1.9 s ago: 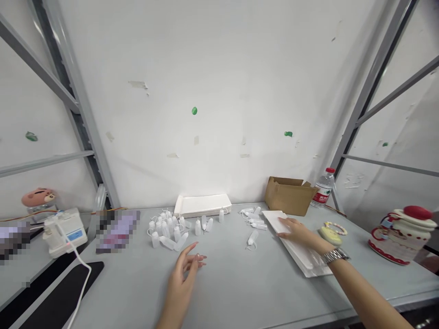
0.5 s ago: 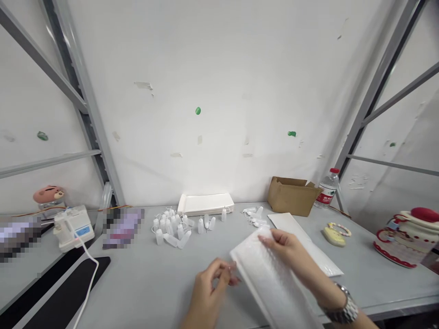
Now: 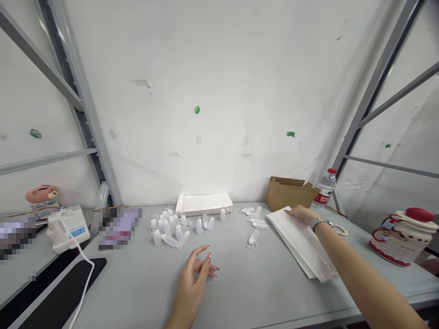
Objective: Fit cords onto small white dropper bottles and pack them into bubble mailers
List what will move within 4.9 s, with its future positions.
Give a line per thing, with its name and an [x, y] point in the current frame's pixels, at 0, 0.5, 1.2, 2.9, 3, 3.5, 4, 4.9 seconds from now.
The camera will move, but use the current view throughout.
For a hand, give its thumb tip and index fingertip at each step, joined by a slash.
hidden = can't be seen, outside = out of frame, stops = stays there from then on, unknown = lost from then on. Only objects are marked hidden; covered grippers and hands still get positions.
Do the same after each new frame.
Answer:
white bubble mailer: [205, 202] [205, 202] [205, 202] [205, 202] [206, 199] [206, 174] [138, 266] [202, 287]
left hand: [210, 254]/[210, 248] [208, 254]/[209, 249] [209, 256]/[210, 250] [208, 258]/[209, 252] [208, 258]/[210, 252] [205, 257]/[195, 239] [149, 261]/[142, 241] [194, 249]/[214, 253]
right hand: [283, 209]/[289, 215] [286, 207]/[292, 208] [274, 218]/[273, 214] [229, 198]/[229, 200] [231, 197]/[230, 199] [233, 197]/[234, 199] [206, 255]/[210, 258] [226, 211]/[222, 209]

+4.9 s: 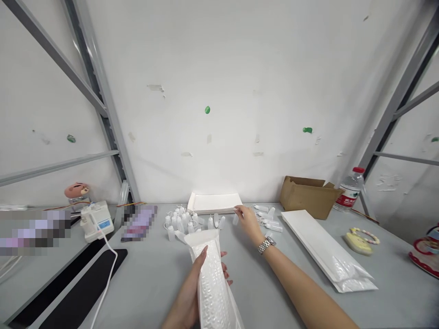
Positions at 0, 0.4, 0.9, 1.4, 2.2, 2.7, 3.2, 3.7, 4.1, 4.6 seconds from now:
white bubble mailer: [214, 285] [215, 284] [208, 285] [207, 283] [198, 278] [200, 272] [197, 278] [198, 278] [197, 276] [203, 276]
small white dropper bottle: [236, 218] [223, 229] hidden hidden hidden hidden hidden hidden hidden hidden
small white dropper bottle: [222, 223] [222, 223] [222, 223] [222, 223] hidden hidden hidden [219, 222] [224, 224] [231, 210]
left hand: [206, 247]/[226, 253] [204, 247]/[236, 264] [198, 242]/[231, 263] [210, 262]/[227, 263] [198, 255]/[208, 249] [198, 252]/[217, 250] [200, 257]/[212, 256] [198, 253]/[208, 254] [199, 253]/[207, 254] [204, 254]/[215, 257]
right hand: [238, 211]/[233, 209] [232, 212]/[230, 213] [212, 238]/[218, 240] [217, 231]/[224, 239] [210, 215]/[210, 214] [206, 204]/[207, 215] [197, 233]/[204, 234] [218, 215]/[214, 215] [231, 225]/[222, 224] [231, 212]/[228, 214]

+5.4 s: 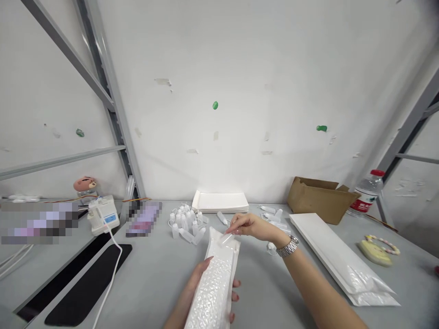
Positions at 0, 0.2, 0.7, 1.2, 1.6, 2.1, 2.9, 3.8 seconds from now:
white bubble mailer: [215, 283] [215, 283] [213, 284] [212, 289] [212, 289] [223, 279] [227, 267] [230, 273]
left hand: [210, 254]/[233, 269] [210, 255]/[234, 271] [209, 253]/[231, 270] [213, 259]/[230, 278] [211, 254]/[229, 263] [221, 263]/[223, 256] [227, 233]/[225, 225] [187, 230]/[185, 228]
right hand: [234, 231]/[226, 231] [236, 233]/[229, 233] [216, 242]/[215, 247] [222, 250]/[214, 254] [214, 249]/[213, 253] [226, 217]/[224, 218] [237, 212]/[227, 204] [246, 279]/[238, 249]

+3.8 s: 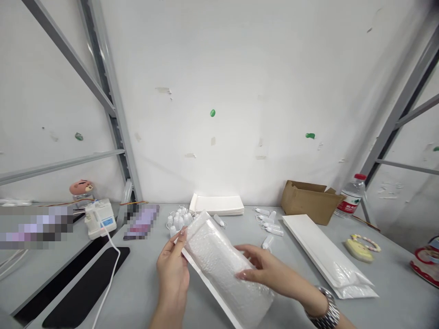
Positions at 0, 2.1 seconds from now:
white bubble mailer: [226, 271] [259, 282]
left hand: [185, 231]/[183, 229] [218, 249]/[215, 238]
right hand: [241, 275]/[233, 248] outside/[308, 263]

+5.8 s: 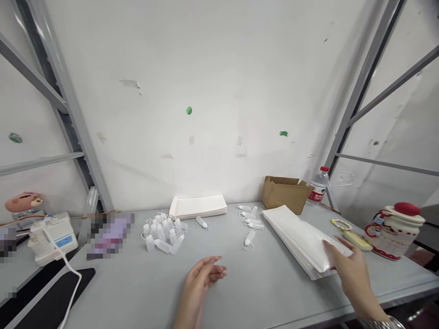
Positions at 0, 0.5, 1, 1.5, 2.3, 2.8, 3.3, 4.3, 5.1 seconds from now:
white bubble mailer: [316, 242] [300, 231] stops
white bubble mailer: [198, 205] [198, 205] [198, 205] [198, 205] [198, 205] [196, 205] [196, 205] [127, 269] [214, 283]
left hand: [215, 259]/[221, 259] [214, 259]/[221, 260] [216, 260]/[221, 260] [215, 261]/[220, 261] [212, 259]/[218, 257] [214, 259]/[219, 258] [216, 260]/[221, 259] [133, 253]/[133, 242] [195, 250]/[224, 258]

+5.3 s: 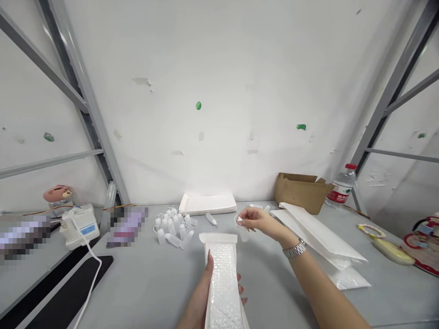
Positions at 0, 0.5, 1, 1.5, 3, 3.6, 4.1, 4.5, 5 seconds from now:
small white dropper bottle: [242, 229] [221, 236] hidden hidden hidden hidden hidden hidden hidden
small white dropper bottle: [268, 227] [268, 227] [268, 227] [260, 217] [228, 226] hidden hidden hidden hidden
small white dropper bottle: hidden hidden hidden hidden [265, 221] [265, 221] [265, 221] [260, 219] [255, 215]
left hand: [208, 250]/[235, 262] [208, 252]/[237, 270] [206, 250]/[230, 267] [206, 249]/[228, 265] [211, 251]/[233, 269] [205, 249]/[228, 264] stops
right hand: [240, 222]/[241, 224] [223, 227]/[223, 220] [217, 235]/[222, 249] [258, 214]/[256, 213] [232, 220]/[232, 206] [221, 233]/[217, 237] [245, 219]/[240, 217] [263, 220]/[260, 220] [254, 219]/[252, 213]

